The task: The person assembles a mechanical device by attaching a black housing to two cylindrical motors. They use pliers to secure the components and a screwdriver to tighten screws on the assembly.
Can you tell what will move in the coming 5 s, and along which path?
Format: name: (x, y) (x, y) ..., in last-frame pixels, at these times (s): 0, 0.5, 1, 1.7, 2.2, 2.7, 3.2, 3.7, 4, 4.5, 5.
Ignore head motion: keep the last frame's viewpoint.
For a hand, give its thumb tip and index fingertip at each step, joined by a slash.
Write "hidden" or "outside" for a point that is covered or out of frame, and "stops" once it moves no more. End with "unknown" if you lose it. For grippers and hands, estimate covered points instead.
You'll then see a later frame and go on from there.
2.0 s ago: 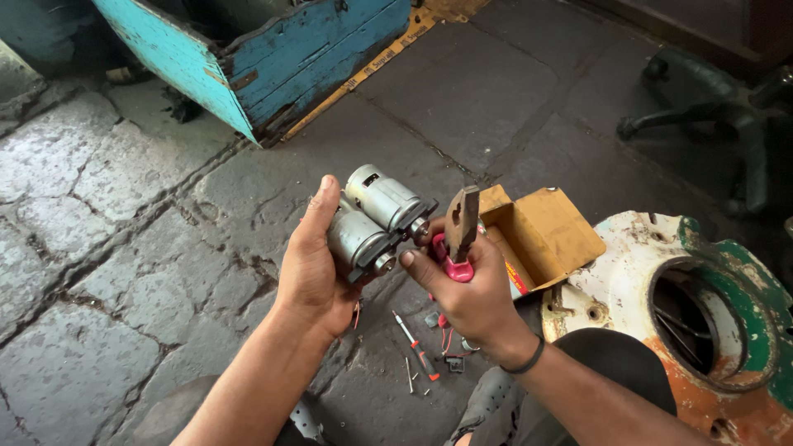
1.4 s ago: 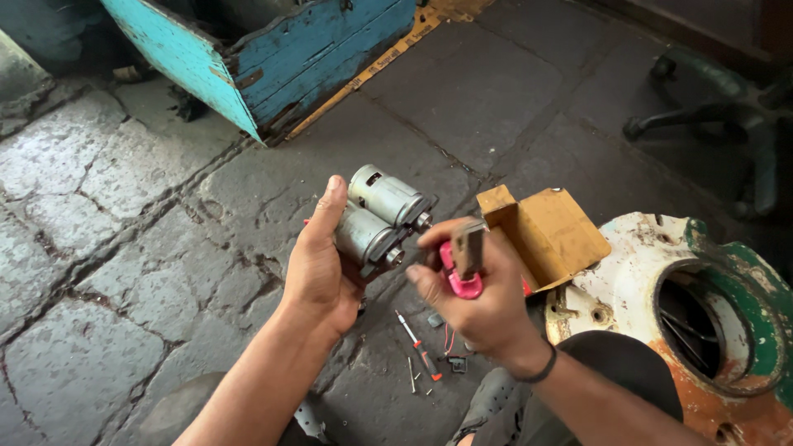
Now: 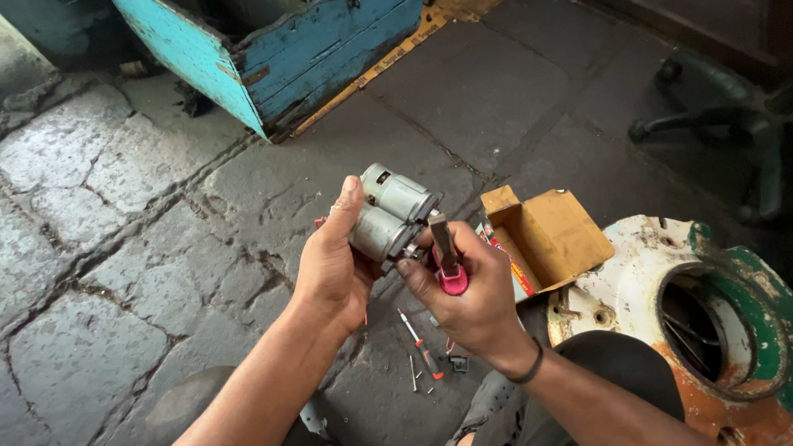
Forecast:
pink-handled pliers: (450, 264) (440, 275) (447, 262) (447, 262) (457, 266) (460, 274) (456, 274) (453, 280) (446, 284) stops
left hand: (345, 183)/(380, 196) (352, 183)/(381, 194) (351, 183)/(382, 193) (355, 186)/(374, 198) stops
right hand: (401, 268)/(421, 249) (410, 283)/(423, 247) (412, 257)/(427, 264) (416, 256)/(421, 266) (423, 254)/(422, 259) (430, 256)/(429, 252) (414, 271)/(427, 257) (417, 269)/(418, 265) (430, 244)/(419, 270) stops

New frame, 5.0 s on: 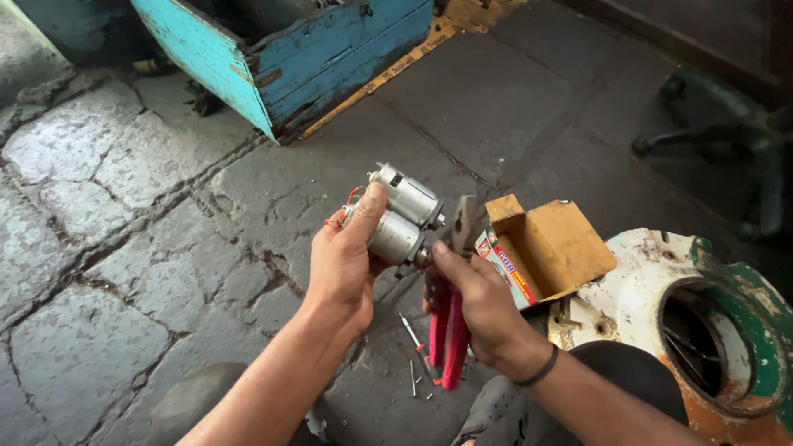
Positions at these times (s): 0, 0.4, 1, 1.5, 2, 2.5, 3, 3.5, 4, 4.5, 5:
twin silver cylindrical motors: (399, 218) (400, 220) (400, 219) (401, 220) (403, 221) (402, 222) (400, 223) (397, 219) (373, 222) (299, 212) (246, 196)
pink-handled pliers: (454, 289) (461, 288) (457, 290) (457, 290) (462, 287) (453, 287) (444, 286) (447, 284) (455, 293) (452, 320) (383, 408)
left hand: (370, 191)/(387, 204) (372, 192)/(388, 204) (371, 192)/(386, 202) (374, 194)/(390, 206) (375, 194)/(390, 205) (376, 193)/(389, 205) (375, 194)/(389, 204) (369, 191)/(385, 203) (336, 189)/(359, 203) (270, 183)/(278, 178) (200, 170)/(232, 169)
right hand: (440, 251)/(428, 270) (443, 256)/(437, 250) (445, 249)/(430, 268) (443, 257)/(434, 257) (441, 261)/(440, 256) (441, 267)/(443, 253) (432, 275)/(436, 253) (429, 275)/(439, 254) (447, 273)/(454, 250) (448, 323)/(460, 291) outside/(393, 416)

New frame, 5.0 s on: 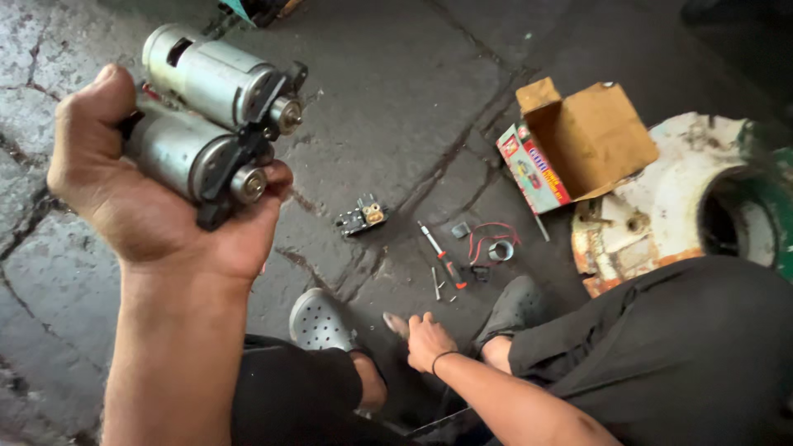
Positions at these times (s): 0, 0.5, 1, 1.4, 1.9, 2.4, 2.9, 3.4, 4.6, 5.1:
twin silver cylindrical motors: (204, 121) (214, 104) (239, 117) (218, 101) (235, 121) (272, 130) (298, 145) (371, 107) (448, 255) (439, 233)
black pump housing: (362, 217) (362, 217) (362, 217) (342, 219) (384, 234) (530, 107) (517, 183) (641, 153) (687, 319) (728, 280)
left hand: (109, 85)/(168, 77) (122, 58)/(184, 65) (154, 71)/(189, 72) (144, 78)/(172, 84) (167, 87)/(202, 81) (215, 94)/(239, 101) (255, 111)/(272, 116) (352, 91)/(360, 94) (448, 216)/(462, 239) (415, 211)/(446, 192)
right hand: (417, 354)/(418, 326) (413, 336)/(407, 321) (386, 276)/(387, 261) (368, 222)/(347, 200) (383, 229)/(388, 239) (607, 82)/(486, 52) (541, 142)/(495, 143) (651, 48)/(536, 76) (645, 310)/(466, 261) (713, 211)/(517, 206)

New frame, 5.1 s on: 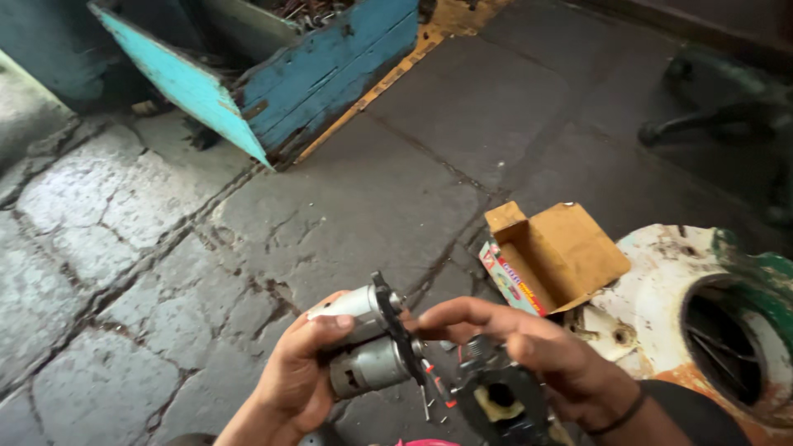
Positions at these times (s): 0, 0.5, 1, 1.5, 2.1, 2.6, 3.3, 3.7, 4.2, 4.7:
twin silver cylindrical motors: (365, 341) (347, 344) (352, 349) (348, 355) (354, 360) (360, 353) (369, 347) stops
black pump housing: (502, 394) (468, 355) (480, 341) (480, 330) (506, 349) (478, 334) (457, 334) (450, 338) stops
left hand: (343, 321)/(379, 306) (317, 322)/(359, 301) (331, 324)/(348, 317) (320, 326)/(352, 317) (323, 329)/(366, 319) (338, 330)/(358, 316) (358, 334)/(360, 317) stops
right hand: (514, 340)/(422, 323) (470, 301)/(435, 319) (525, 327)/(451, 302) (517, 310)/(445, 280) (547, 322)/(454, 291) (518, 312)/(456, 278) (476, 332)/(452, 275) (471, 340)/(447, 280) (466, 334)/(445, 275) (466, 333)/(446, 276)

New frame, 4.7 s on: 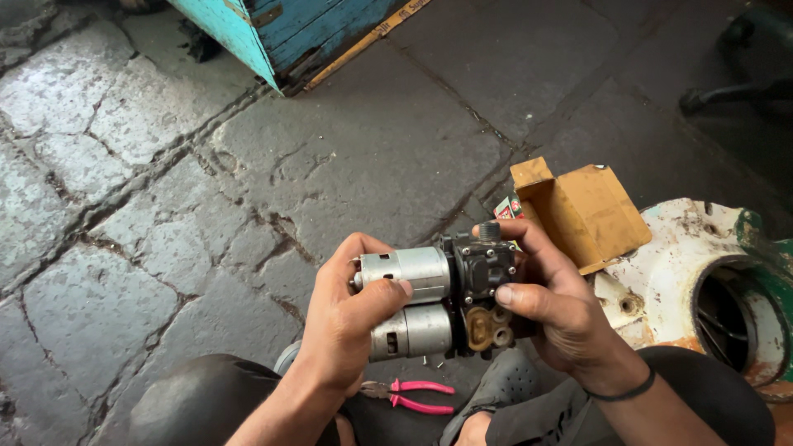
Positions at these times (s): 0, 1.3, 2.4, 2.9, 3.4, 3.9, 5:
twin silver cylindrical motors: (406, 304) (413, 293) (417, 309) (416, 314) (385, 259) (368, 272) (395, 261)
pink-handled pliers: (404, 394) (404, 394) (404, 394) (404, 394) (404, 394) hidden (563, 173)
black pump housing: (484, 294) (489, 286) (494, 299) (491, 304) (468, 244) (437, 244) (456, 232)
left hand: (400, 287)/(399, 270) (404, 261)/(398, 262) (408, 290)/(405, 278) (406, 299)/(400, 284) (352, 232)/(374, 217) (334, 206)/(365, 217) (367, 203)/(410, 220)
right hand: (510, 294)/(484, 232) (511, 276)/(486, 227) (503, 305)/(467, 244) (495, 318)/(462, 249) (456, 240)/(414, 238) (385, 275)/(367, 266) (505, 194)/(555, 179)

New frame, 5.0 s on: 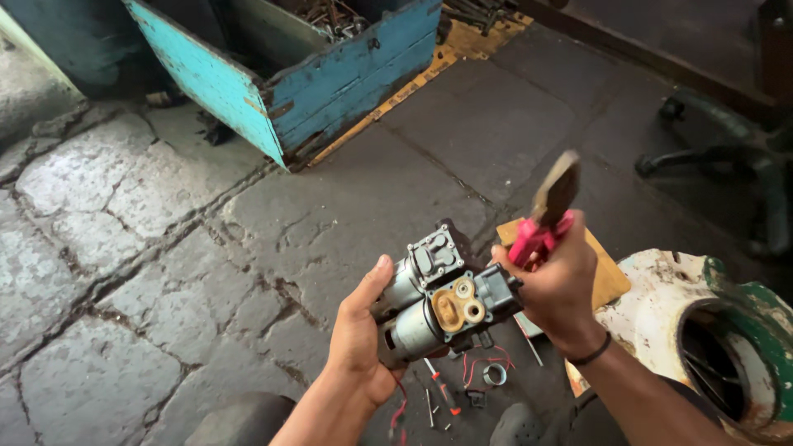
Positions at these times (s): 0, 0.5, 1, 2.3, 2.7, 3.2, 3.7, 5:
twin silver cylindrical motors: (408, 311) (402, 315) (399, 311) (402, 298) (398, 302) (421, 306) (422, 309) (332, 285)
pink-handled pliers: (541, 229) (506, 254) (505, 256) (521, 269) (560, 256) (527, 284) (506, 303) (400, 443)
black pump housing: (458, 282) (453, 285) (446, 277) (447, 264) (447, 277) (468, 272) (461, 272) (377, 245)
left hand: (383, 261)/(418, 275) (379, 257)/(415, 269) (371, 261)/(406, 269) (370, 259)/(397, 266) (378, 260)/(380, 278) (459, 313)/(412, 282) (459, 318)/(410, 282) (309, 251)/(298, 259)
right hand: (496, 249)/(536, 234) (491, 268)/(504, 251) (495, 278)/(503, 246) (487, 288)/(505, 258) (517, 276)/(541, 244) (509, 311)/(498, 269) (503, 341)/(483, 290) outside/(412, 442)

